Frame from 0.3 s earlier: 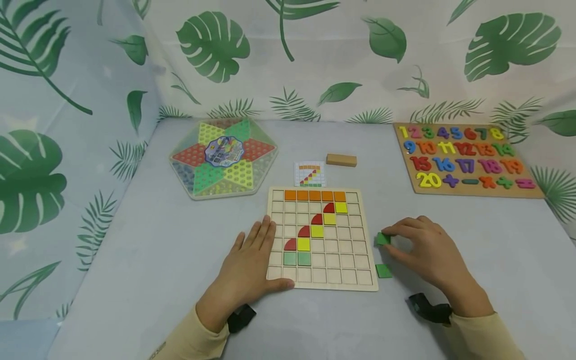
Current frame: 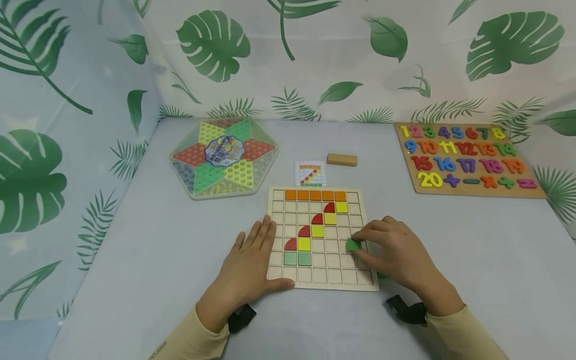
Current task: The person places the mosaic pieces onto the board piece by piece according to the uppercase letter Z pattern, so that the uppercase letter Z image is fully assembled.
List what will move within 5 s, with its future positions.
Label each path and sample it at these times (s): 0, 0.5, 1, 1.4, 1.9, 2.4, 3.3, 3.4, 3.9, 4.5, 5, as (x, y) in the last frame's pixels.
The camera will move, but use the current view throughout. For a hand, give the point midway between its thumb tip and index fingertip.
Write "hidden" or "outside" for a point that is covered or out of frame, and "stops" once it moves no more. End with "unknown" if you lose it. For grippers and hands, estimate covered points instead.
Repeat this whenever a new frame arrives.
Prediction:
green square mosaic tile: (354, 245) (321, 258) stops
green square mosaic tile: (383, 274) (383, 274) (383, 274) (383, 274) (383, 274) (385, 270) (380, 264) (374, 262) (341, 258) (333, 259) (334, 260)
right hand: (363, 246) (330, 259) (328, 260) (343, 259) (375, 261) (390, 272) (387, 267) (382, 264) (349, 261) (341, 262) (358, 257)

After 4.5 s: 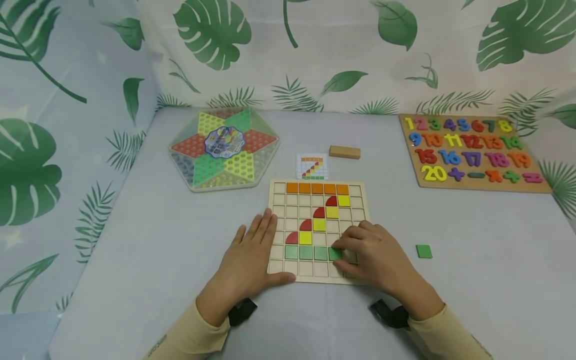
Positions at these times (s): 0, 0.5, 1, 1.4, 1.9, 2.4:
green square mosaic tile: (424, 251) (424, 251) (424, 251) (425, 251) (420, 250) (374, 250)
right hand: (343, 257) (360, 252) (403, 253) (426, 254) (424, 254) (380, 253)

